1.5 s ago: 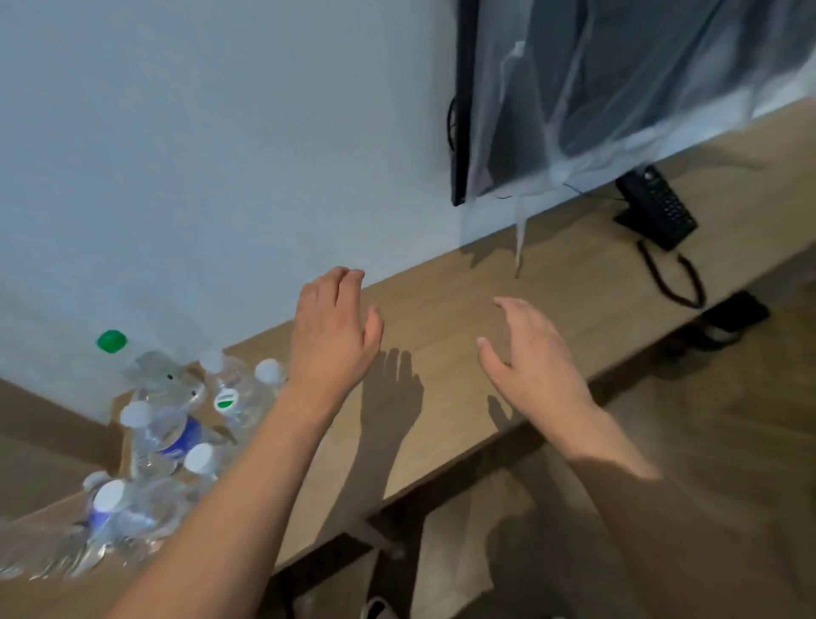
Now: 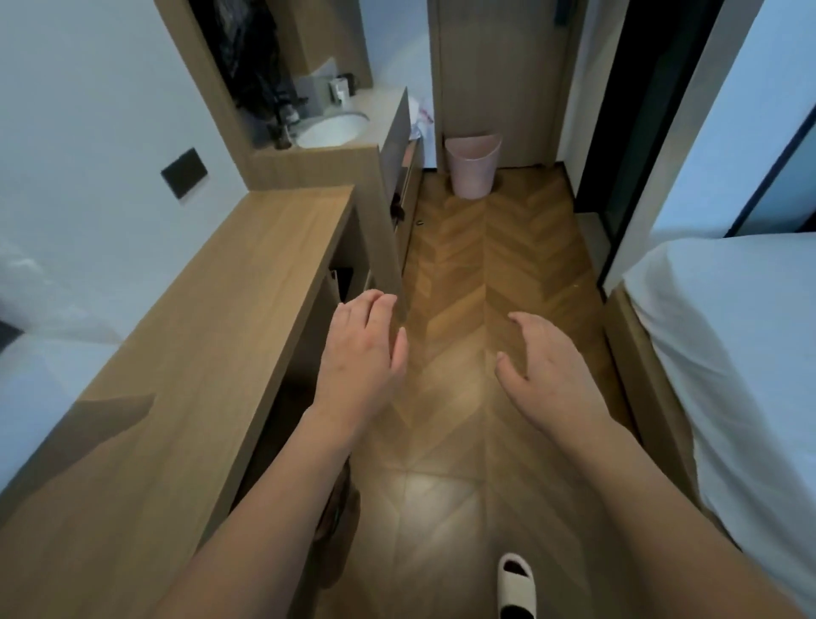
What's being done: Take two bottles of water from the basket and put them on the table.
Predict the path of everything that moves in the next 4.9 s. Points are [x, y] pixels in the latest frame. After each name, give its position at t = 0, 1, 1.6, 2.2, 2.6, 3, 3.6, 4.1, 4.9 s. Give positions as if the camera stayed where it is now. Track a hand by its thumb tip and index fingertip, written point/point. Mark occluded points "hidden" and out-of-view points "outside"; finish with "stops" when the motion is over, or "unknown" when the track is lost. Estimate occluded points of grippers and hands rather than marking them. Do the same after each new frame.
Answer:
blue-label water bottle: hidden hidden hidden [484, 170] [484, 170] [484, 170] [484, 170] [479, 172] [472, 53]
blue-label water bottle: hidden hidden hidden [487, 167] [487, 167] [487, 167] [487, 167] [486, 168] [478, 46]
left hand: [402, 328]/[393, 298] [475, 101]/[471, 94] [470, 65]/[467, 62] [486, 56]/[484, 56] [485, 34]/[480, 35] [483, 37]/[479, 40] [476, 105]/[471, 109] [483, 164]/[481, 167] [469, 44]/[465, 48]
right hand: [502, 355]/[511, 315] [510, 114]/[514, 103] [506, 63]/[507, 57] [515, 52]/[516, 47] [504, 33]/[502, 30] [500, 29]/[497, 27] [482, 106]/[475, 108] [487, 165]/[482, 168] [474, 44]/[473, 42]

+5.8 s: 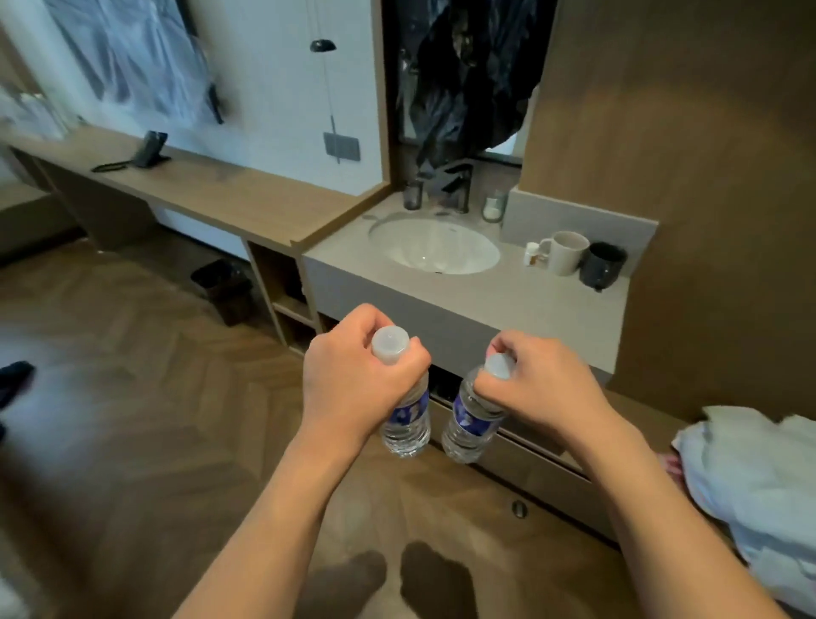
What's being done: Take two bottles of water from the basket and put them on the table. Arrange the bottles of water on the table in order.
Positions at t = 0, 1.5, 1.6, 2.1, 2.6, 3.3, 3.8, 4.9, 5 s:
blue-label water bottle: [403, 406] outside outside outside outside outside outside [34, 125] [34, 125]
blue-label water bottle: [476, 411] [35, 175] [32, 173] outside outside outside [17, 104] [58, 116] [58, 115]
left hand: [419, 338]/[395, 344] outside outside outside outside outside outside [12, 90]/[17, 92] [11, 82]/[15, 84]
right hand: [474, 377]/[486, 362] [16, 154]/[30, 154] [15, 150]/[28, 150] outside outside outside [2, 90]/[6, 88] [44, 94]/[58, 97] [42, 86]/[54, 88]

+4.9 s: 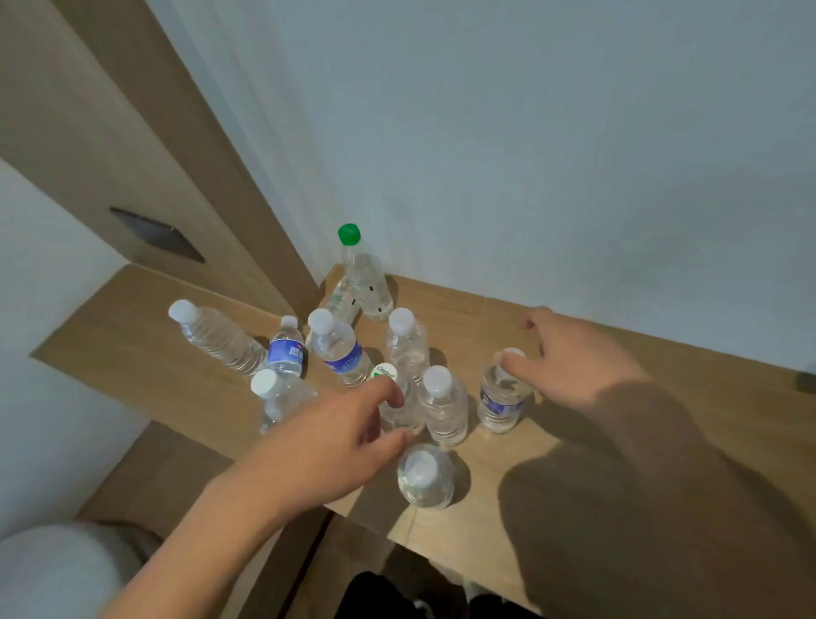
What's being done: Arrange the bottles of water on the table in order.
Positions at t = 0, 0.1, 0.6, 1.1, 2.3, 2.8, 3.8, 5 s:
green-capped water bottle: [339, 304] [339, 304] [339, 304] [341, 306] [361, 254] [347, 237] stops
green-capped water bottle: [366, 274] [366, 274] [366, 274] [367, 273] [385, 255] [374, 246] stops
blue-label water bottle: [286, 354] [286, 354] [286, 354] [286, 354] [286, 354] [286, 354] [291, 376] [414, 273]
blue-label water bottle: [339, 347] [339, 347] [339, 347] [339, 347] [339, 347] [339, 347] [329, 350] [448, 274]
left hand: [416, 431]/[409, 409] [371, 363]/[367, 356] [313, 263]/[312, 269] [353, 326]/[346, 316] [363, 265]/[349, 255] [344, 263]/[332, 254] [296, 380]/[287, 387] [414, 294]/[412, 268]
right hand: [500, 351]/[521, 324] [490, 312]/[506, 285] [333, 239]/[349, 218] [347, 237]/[360, 228] [365, 223]/[373, 210] [352, 220]/[354, 189] [305, 326]/[313, 314] [440, 244]/[447, 225]

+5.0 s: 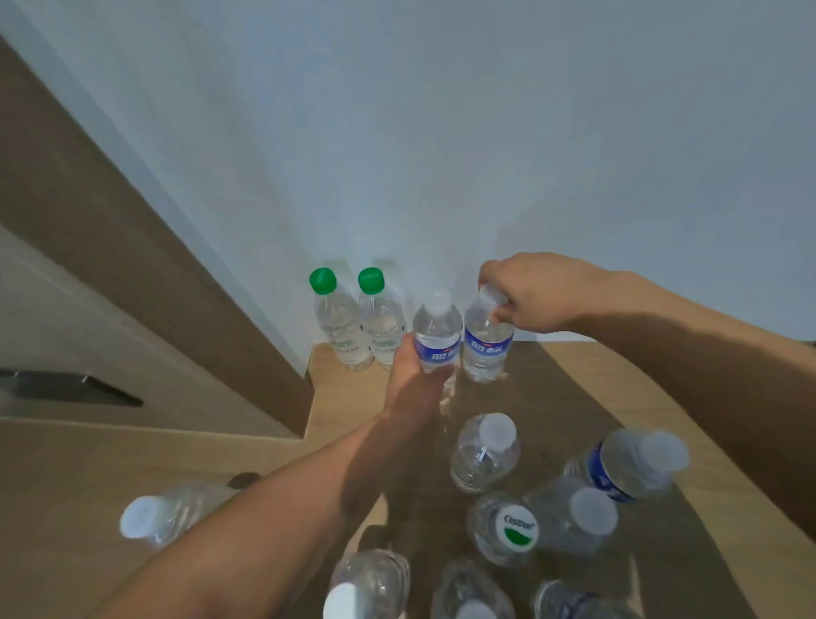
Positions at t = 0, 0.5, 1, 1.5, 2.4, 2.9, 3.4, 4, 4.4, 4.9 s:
blue-label water bottle: [574, 604] [574, 604] [574, 604] [574, 604] outside hidden hidden [228, 420] [315, 382] [336, 366]
blue-label water bottle: [625, 466] [625, 466] [625, 466] [625, 466] outside hidden hidden [487, 367] [393, 371] [385, 362]
blue-label water bottle: [437, 342] [429, 332] [425, 322] [432, 331] stops
blue-label water bottle: [487, 337] [472, 326] [469, 324] [469, 332] stops
left hand: [454, 372]/[439, 339] [451, 359]/[432, 370] [434, 377]/[431, 380] [426, 401]/[430, 387] outside unknown
right hand: [491, 311]/[487, 284] [479, 300]/[473, 280] [483, 294]/[461, 269] [621, 439]/[615, 387] outside unknown

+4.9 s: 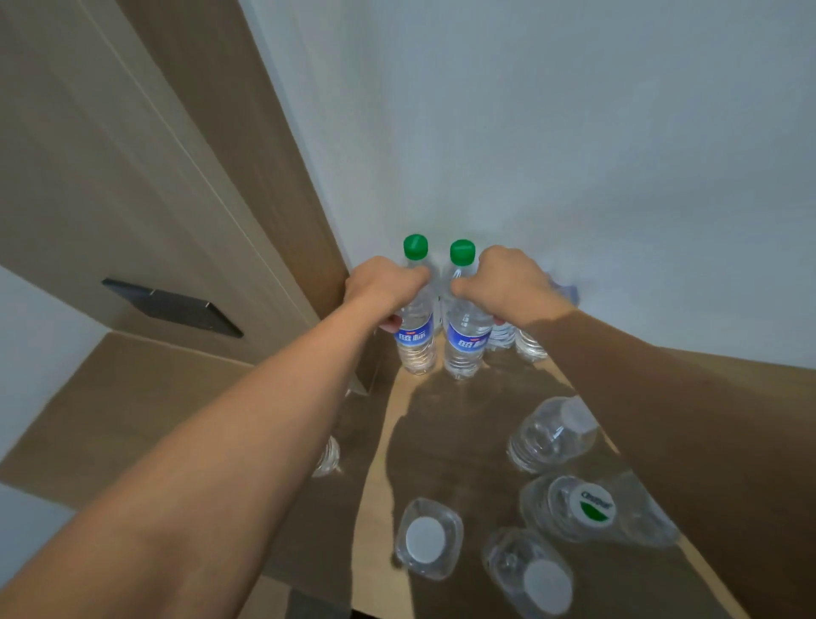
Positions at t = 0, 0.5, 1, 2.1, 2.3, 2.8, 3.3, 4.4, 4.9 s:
red-label water bottle: [428, 537] [428, 537] [428, 537] [424, 534] [398, 446] [532, 319] [509, 348] hidden [507, 335]
red-label water bottle: [528, 573] [528, 573] [528, 573] [529, 560] [544, 448] [624, 330] [557, 354] [560, 346] [560, 346]
clear unlabeled water bottle: [325, 453] [325, 453] [325, 453] [325, 453] [325, 453] [325, 453] [325, 453] [337, 440] [402, 380]
clear unlabeled water bottle: [552, 434] [552, 434] [552, 434] [552, 434] [552, 434] [552, 434] [552, 434] [494, 409] [449, 385]
left hand: [429, 271]/[404, 294] [399, 285]/[388, 314] [529, 559]/[505, 569] [438, 502]/[404, 485] [439, 366]/[386, 344] [580, 237]/[529, 217] [535, 312]/[507, 297] [320, 391]/[313, 372] [400, 338]/[393, 317]
right hand: [454, 285]/[479, 288] [541, 283]/[557, 305] [738, 498]/[715, 469] [528, 524]/[533, 488] [566, 385]/[583, 347] [628, 270]/[637, 235] [562, 311]/[561, 285] [493, 369]/[508, 340] [449, 351]/[456, 328]

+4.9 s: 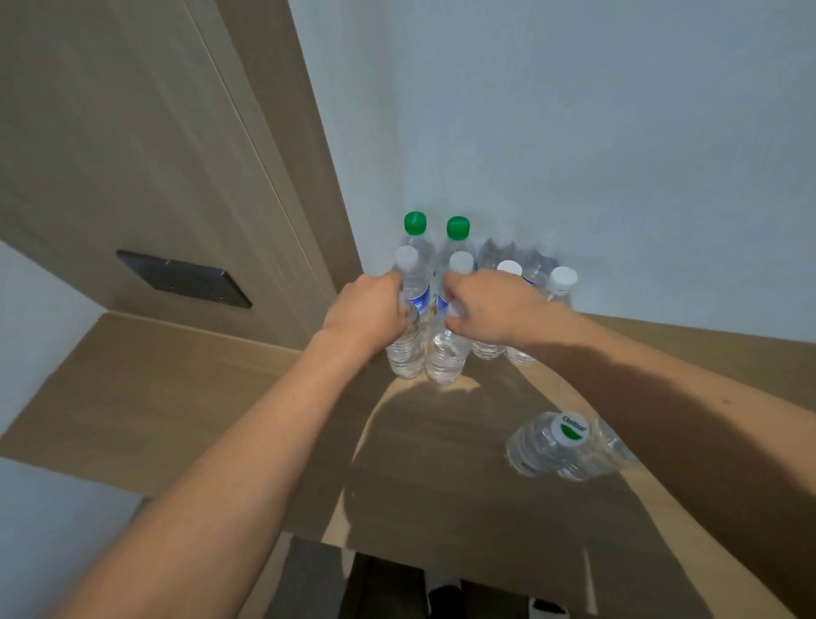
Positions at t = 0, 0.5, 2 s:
clear unlabeled water bottle: [404, 342] [414, 334] [408, 319]
clear unlabeled water bottle: [447, 345] [453, 322] [453, 322]
water bottle with white-and-green cap: [546, 443] [546, 443] [494, 350]
clear white-capped water bottle: [599, 453] [599, 453] [535, 356]
left hand: [404, 302]/[396, 285] [423, 348]/[412, 311] [511, 324]/[493, 310]
right hand: [448, 312]/[454, 293] [542, 344]/[546, 322] [542, 331]/[548, 312]

